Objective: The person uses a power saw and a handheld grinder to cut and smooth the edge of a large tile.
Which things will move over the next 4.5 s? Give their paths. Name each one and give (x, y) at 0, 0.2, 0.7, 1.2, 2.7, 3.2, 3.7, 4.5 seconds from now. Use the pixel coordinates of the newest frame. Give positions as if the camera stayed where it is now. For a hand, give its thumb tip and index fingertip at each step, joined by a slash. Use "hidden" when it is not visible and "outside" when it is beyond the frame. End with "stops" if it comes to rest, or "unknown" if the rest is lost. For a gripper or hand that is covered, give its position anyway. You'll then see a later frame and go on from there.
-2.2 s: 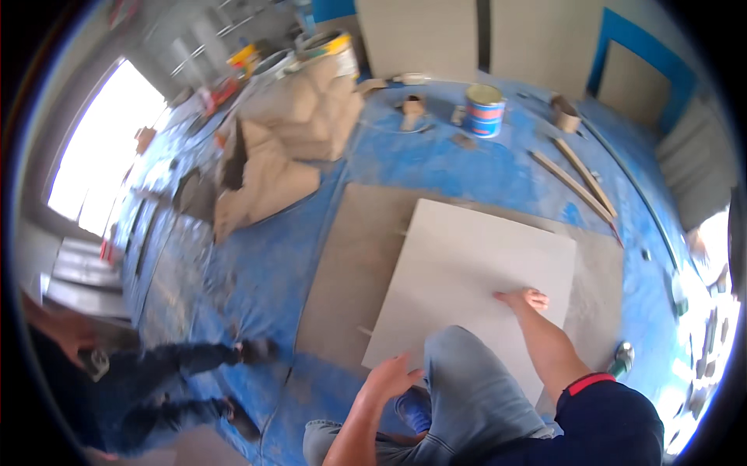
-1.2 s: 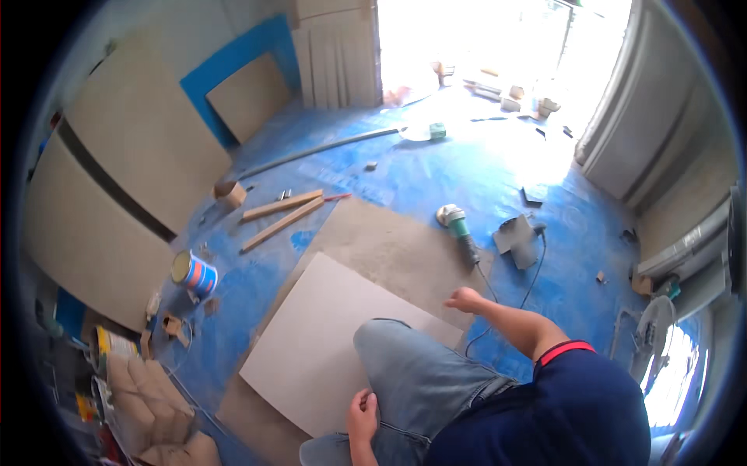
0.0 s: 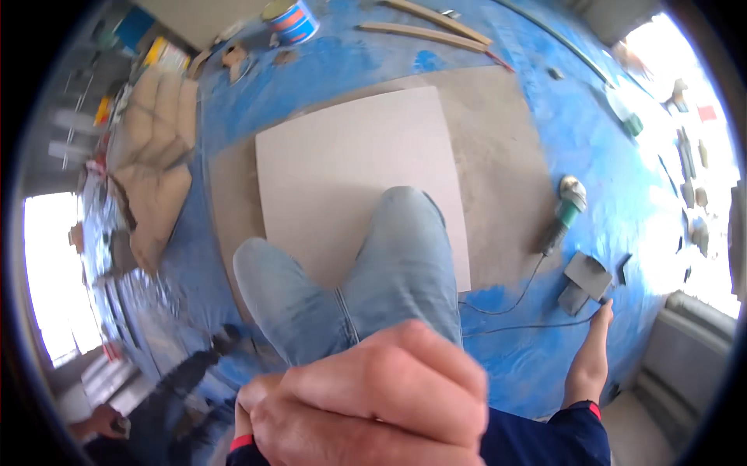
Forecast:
gray and blue handheld power saw: (587, 283) (587, 283) (590, 284) (577, 290) (592, 161) (523, 38) (480, 65) (482, 58)
left hand: outside outside outside outside (335, 199)/(310, 175) (375, 175)/(342, 139) (376, 180)/(341, 138) (377, 168)/(346, 128)
right hand: (613, 297)/(602, 308) (612, 294)/(598, 298) (614, 292)/(610, 295) (605, 298)/(598, 295) (604, 206)/(602, 204) (600, 169)/(598, 163) (508, 107)/(507, 104) (636, 264)/(639, 248)

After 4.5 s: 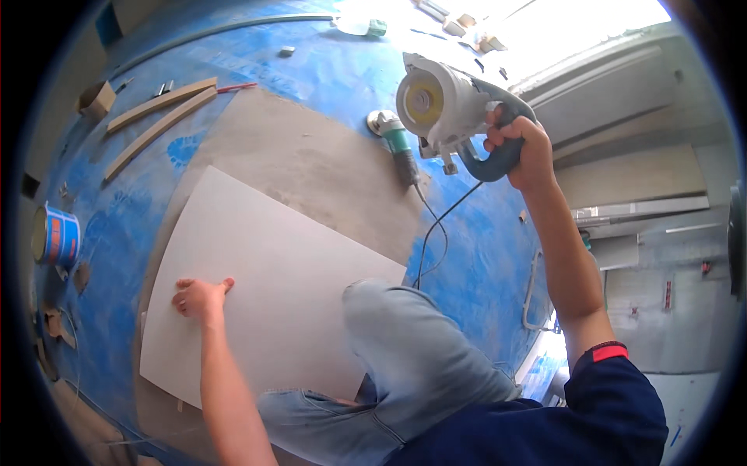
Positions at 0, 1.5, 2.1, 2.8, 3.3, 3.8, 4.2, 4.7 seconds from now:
gray and blue handheld power saw: (458, 114) (345, 122) (283, 116) (242, 129) (239, 128) (235, 130) stops
left hand: (229, 284)/(174, 284) (236, 275)/(191, 286) (241, 263)/(213, 285) unknown
right hand: (507, 126)/(495, 112) (368, 111)/(355, 110) (306, 108)/(304, 109) (256, 122)/(257, 122) (253, 120)/(254, 122) (249, 120)/(250, 122) stops

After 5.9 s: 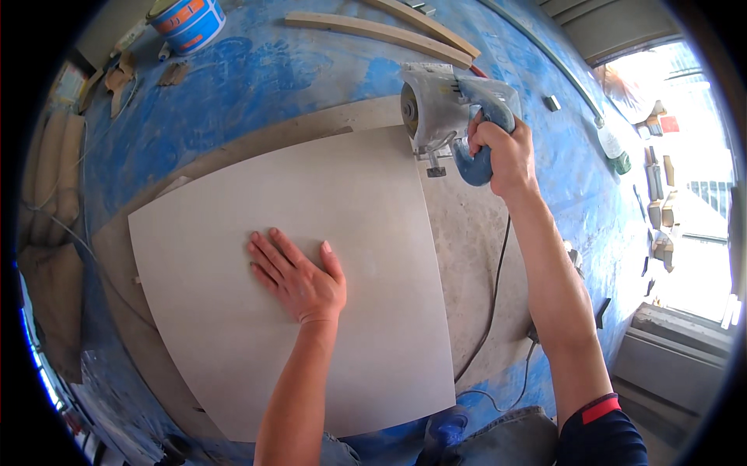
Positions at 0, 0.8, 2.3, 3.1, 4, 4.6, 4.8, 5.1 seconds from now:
gray and blue handheld power saw: (453, 118) (459, 127) (467, 144) (471, 152) (477, 155) stops
right hand: (479, 130)/(476, 129) (486, 138)/(484, 138) (497, 156)/(496, 155) (504, 166)/(501, 156) (510, 169)/(510, 167) stops

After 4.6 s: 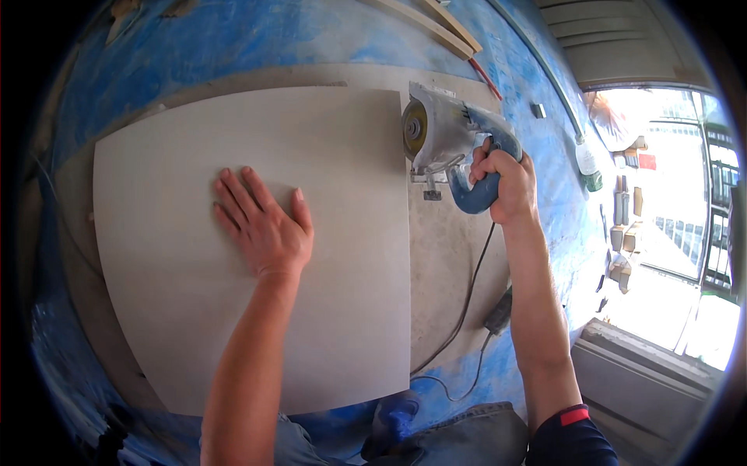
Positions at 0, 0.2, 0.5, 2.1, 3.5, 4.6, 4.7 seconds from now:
gray and blue handheld power saw: (454, 142) (455, 142) (455, 142) (462, 146) (466, 153) (469, 162) (472, 162)
right hand: (485, 159)/(486, 156) (486, 160)/(487, 157) (487, 160)/(487, 155) (496, 168)/(494, 161) (501, 177)/(498, 165) (502, 183)/(500, 173) (505, 184)/(501, 174)

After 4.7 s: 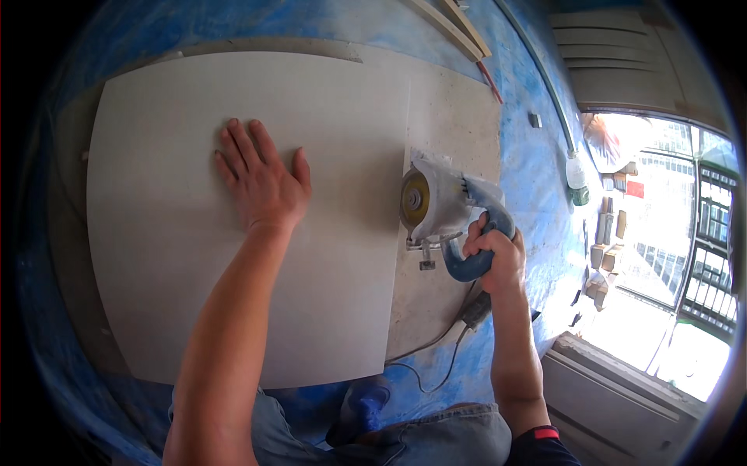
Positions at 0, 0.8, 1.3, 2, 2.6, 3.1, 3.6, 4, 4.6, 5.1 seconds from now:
right hand: (482, 238)/(480, 226) (483, 245)/(482, 230) (480, 248)/(479, 235) (471, 235)/(470, 233) (467, 219)/(464, 219) (472, 222)/(470, 226) (477, 225)/(474, 229) (477, 227)/(476, 230) stops

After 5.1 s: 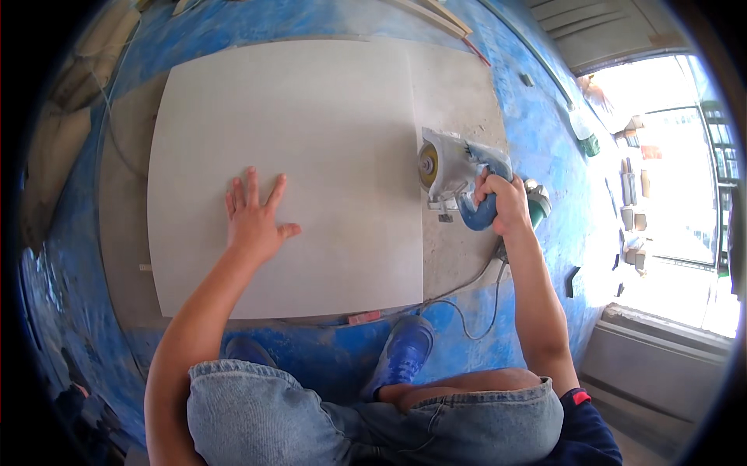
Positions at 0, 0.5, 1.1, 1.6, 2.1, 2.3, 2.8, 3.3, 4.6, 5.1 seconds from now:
gray and blue handheld power saw: (460, 172) (461, 175) (463, 177) (465, 178) (466, 179) (466, 180) (469, 182) (471, 186) (472, 192) hidden
right hand: (485, 184)/(484, 182) (486, 185)/(486, 183) (488, 189)/(488, 185) (489, 189)/(487, 184) (490, 192)/(490, 188) (491, 193)/(490, 190) (495, 197)/(493, 188) (499, 201)/(497, 194) (506, 207)/(501, 198) unknown

